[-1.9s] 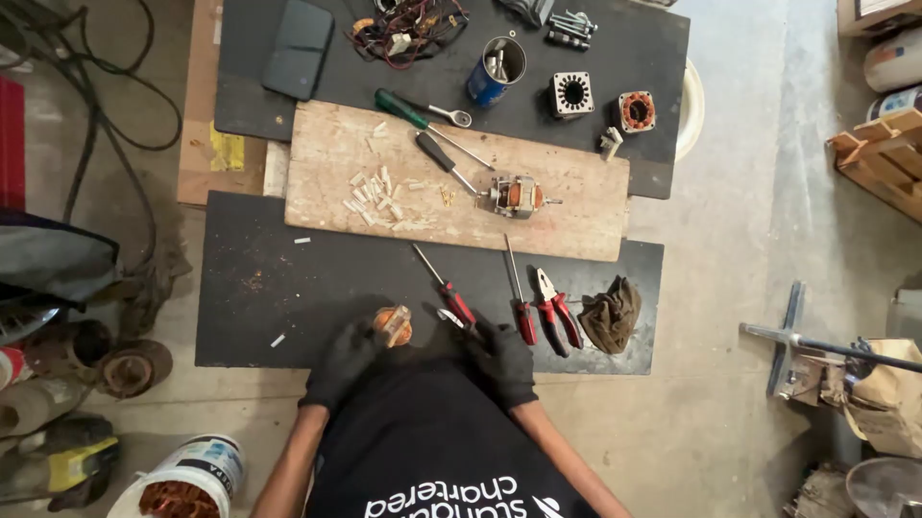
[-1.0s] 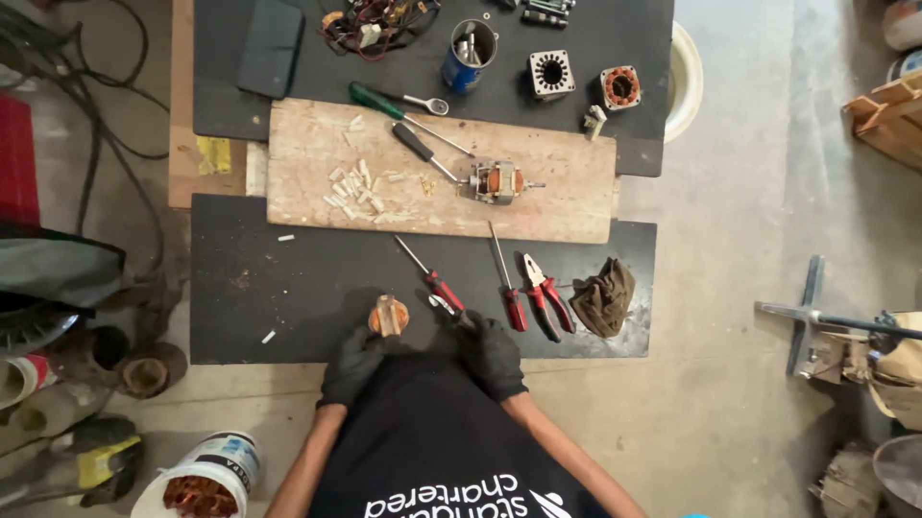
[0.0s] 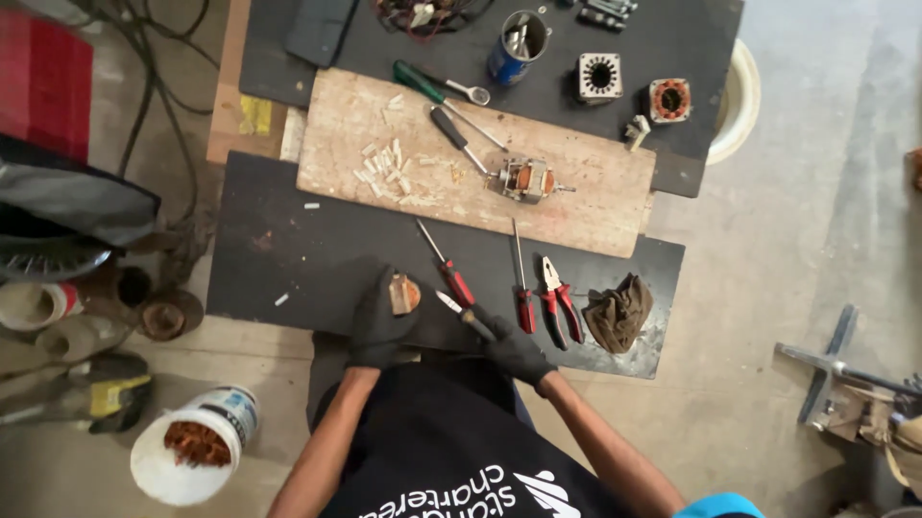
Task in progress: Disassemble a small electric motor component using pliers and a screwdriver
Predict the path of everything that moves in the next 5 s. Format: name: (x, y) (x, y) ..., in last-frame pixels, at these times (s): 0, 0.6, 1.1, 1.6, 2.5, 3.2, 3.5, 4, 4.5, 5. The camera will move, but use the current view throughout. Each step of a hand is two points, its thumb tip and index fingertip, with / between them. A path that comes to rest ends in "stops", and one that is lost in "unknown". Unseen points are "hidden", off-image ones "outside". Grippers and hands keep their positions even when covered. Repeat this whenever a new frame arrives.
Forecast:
small motor stator with copper windings: (403, 294) (348, 275) (339, 281) (353, 283) (338, 271) (333, 263) (341, 278) stops
dark-handled cutting pliers: (467, 315) (383, 325) (358, 338) (353, 331) (367, 337) (371, 337) (370, 331) (371, 339) stops
left hand: (404, 294)/(383, 267) (346, 307)/(363, 252) (331, 306)/(351, 237) (348, 314)/(367, 258) (344, 265)/(347, 238) (332, 256)/(335, 256) (342, 288)/(353, 267) (346, 310)/(351, 257) (352, 276)/(352, 249) (353, 281)/(352, 260)
right hand: (480, 349)/(476, 328) (362, 370)/(377, 337) (319, 375)/(345, 347) (302, 348)/(326, 340) (343, 332)/(366, 336) (355, 342)/(373, 316) (356, 318)/(367, 297) (356, 340)/(367, 308) (355, 333)/(375, 323) (363, 328)/(378, 321)

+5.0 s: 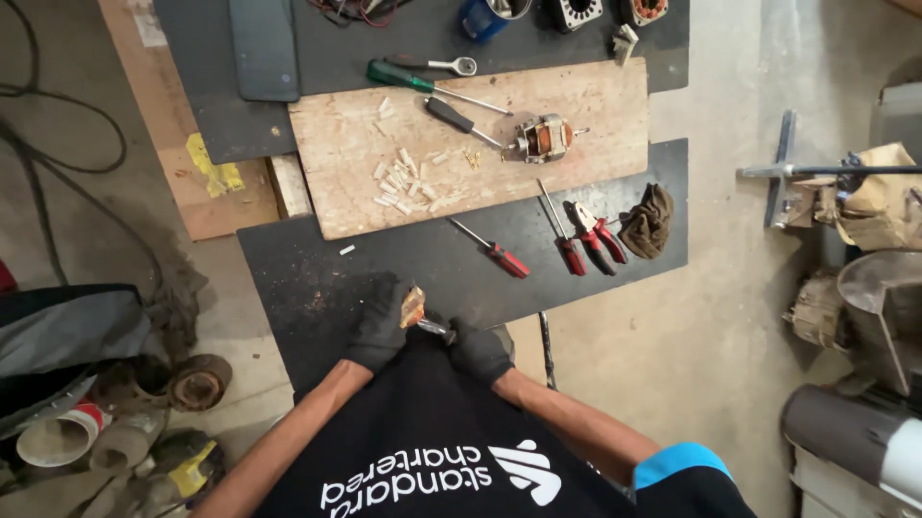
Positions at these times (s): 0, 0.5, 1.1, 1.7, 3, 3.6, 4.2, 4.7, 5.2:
small motor stator with copper windings: (412, 305) (414, 311) (413, 307) (368, 279) (376, 276) (358, 296) (361, 299) (357, 307) (359, 297)
dark-handled cutting pliers: (447, 334) (446, 334) (442, 334) (411, 301) (433, 306) stops
long red-handled screwdriver: (563, 235) (563, 235) (563, 235) (563, 235) (570, 234) (459, 354) (441, 352) (439, 356) (432, 352)
left hand: (425, 304)/(413, 284) (410, 295)/(415, 290) (431, 290)/(420, 285) (382, 290)/(366, 245) (385, 294)/(382, 258) (371, 318)/(357, 276) (377, 319)/(359, 274) (368, 320)/(350, 275) (381, 320)/(365, 279)
right hand: (445, 336)/(449, 322) (438, 345)/(445, 322) (438, 335)/(441, 317) (407, 319)/(402, 295) (568, 257)/(580, 244) (474, 390)/(465, 354) (445, 378)/(444, 353) (446, 379)/(442, 359) (433, 371)/(434, 352)

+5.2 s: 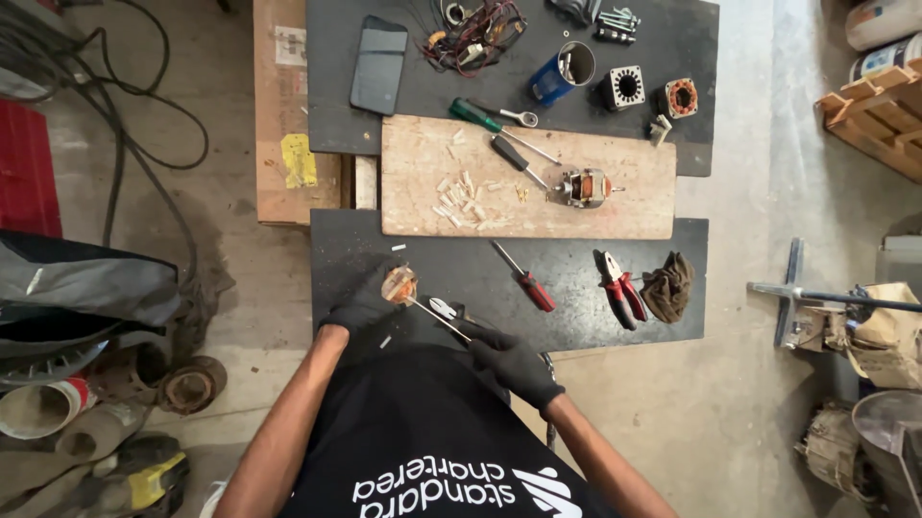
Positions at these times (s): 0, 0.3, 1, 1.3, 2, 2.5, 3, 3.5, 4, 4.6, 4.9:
small motor stator with copper windings: (399, 285) (398, 283) (400, 280) (403, 282) (403, 283) (401, 283) (414, 284) (411, 279) (411, 280) (413, 283) (421, 293)
long red-handled screwdriver: (464, 337) (452, 326) (449, 319) (457, 324) (463, 326) (450, 321) (461, 330) (468, 340) (460, 324) (470, 350) (486, 358)
left hand: (415, 310)/(408, 270) (410, 303)/(402, 262) (408, 307)/(412, 271) (419, 297)/(409, 257) (414, 288)/(397, 259) (386, 276)/(383, 266) (426, 298)/(408, 254) (426, 300)/(406, 252) (421, 300)/(399, 253) (423, 299)/(408, 254) (426, 296)/(414, 264)
right hand: (468, 344)/(469, 332) (460, 346)/(451, 314) (465, 339)/(450, 306) (456, 329)/(471, 336) (460, 339)/(478, 338) (461, 338)/(447, 305) (466, 340)/(460, 323) (454, 342)/(463, 354) (464, 338)/(457, 313) (464, 359)/(460, 346) (493, 371)/(495, 360)

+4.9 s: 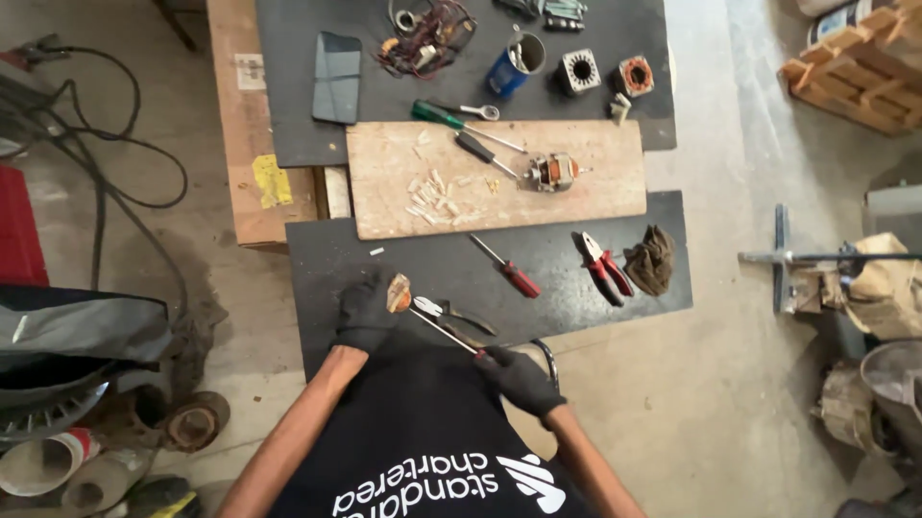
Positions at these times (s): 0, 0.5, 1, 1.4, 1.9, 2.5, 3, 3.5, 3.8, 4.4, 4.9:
small motor stator with copper windings: (398, 294) (393, 292) (394, 292) (397, 289) (374, 280) (358, 287) (346, 286) (347, 275) (406, 282) (491, 324) (485, 336)
long red-handled screwdriver: (467, 347) (529, 305) (522, 305) stops
left hand: (406, 297)/(389, 266) (397, 311)/(372, 277) (313, 286)/(337, 276) (304, 260)/(342, 230) (383, 290)/(364, 256) (348, 285)/(343, 263) (334, 285)/(320, 295) (334, 267)/(322, 284) (391, 288)/(383, 321) (455, 397)/(442, 321) (432, 371)/(435, 351)
right hand: (474, 359)/(477, 349) (513, 320)/(518, 296) (471, 339)/(472, 311) (452, 345)/(469, 307) (457, 340)/(464, 304) (455, 339)/(463, 304) (451, 341)/(460, 305) (454, 340)/(462, 305) (453, 338)/(475, 302) (521, 348)/(496, 295) (489, 399)/(508, 305)

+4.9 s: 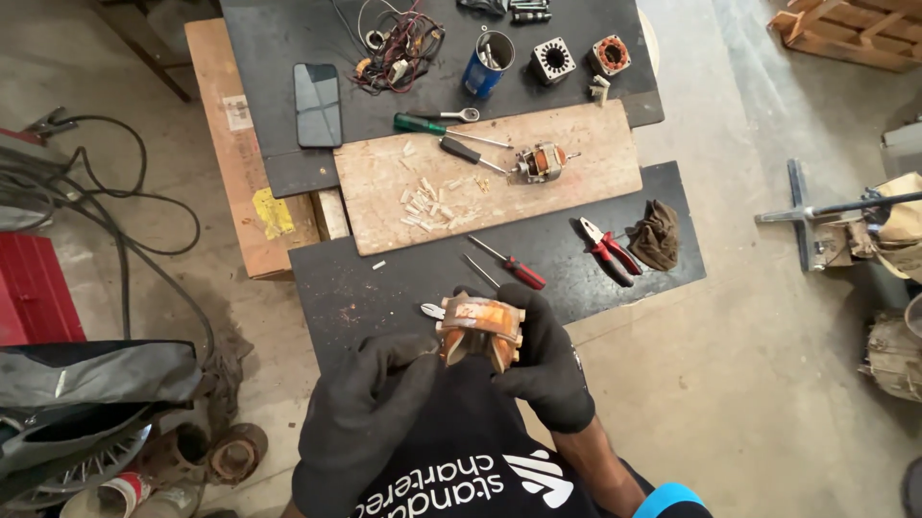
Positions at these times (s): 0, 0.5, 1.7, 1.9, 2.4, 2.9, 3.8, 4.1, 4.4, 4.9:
small motor stator with copper windings: (480, 329) (459, 340) (465, 332) (460, 338) (471, 341) (464, 362) (468, 371) (477, 370) (478, 371) (463, 367)
left hand: (426, 368)/(428, 349) (407, 354)/(413, 347) (380, 370)/(403, 351) (383, 364)/(389, 337) (446, 391)/(423, 328) (433, 401)/(418, 340) (419, 388)/(434, 317) (428, 392)/(441, 320) (439, 395)/(449, 322) (435, 386)/(431, 314)
right hand: (488, 389)/(498, 296) (463, 398)/(474, 316) (510, 341)/(452, 308) (502, 338)/(459, 310) (517, 337)/(454, 319) (504, 326)/(444, 326) (485, 341)/(459, 327) (498, 344)/(470, 326) (509, 347)/(473, 325) (479, 332)/(452, 325)

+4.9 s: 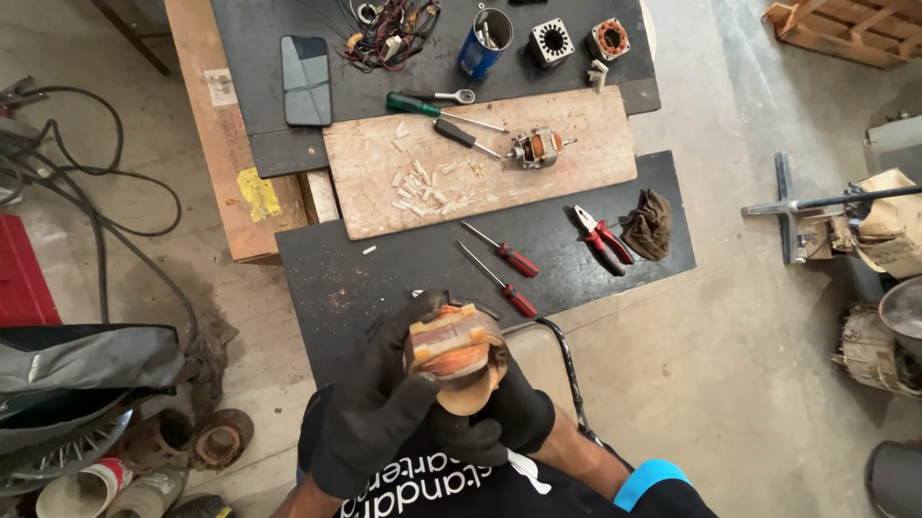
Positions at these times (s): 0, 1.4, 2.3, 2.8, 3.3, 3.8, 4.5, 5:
small motor stator with copper windings: (455, 355) (433, 344) (397, 281) (379, 293) (379, 289) (407, 300) (409, 296) (414, 297)
dark-handled cutting pliers: (426, 295) (426, 295) (426, 295) (473, 295) (434, 312) (402, 329) (32, 153) (15, 72)
left hand: (430, 375)/(426, 301) (375, 330)/(394, 314) (401, 282)/(377, 254) (375, 313)/(352, 269) (378, 307)/(366, 279) (392, 311)/(390, 276) (425, 314)/(398, 273) (428, 315)/(407, 283)
right hand: (471, 320)/(444, 313) (443, 317)/(419, 355) (522, 312)/(534, 306) (460, 338)/(472, 302) (464, 330)/(469, 303) (474, 342)/(477, 351) (450, 302)/(437, 316) (448, 294)/(438, 312)

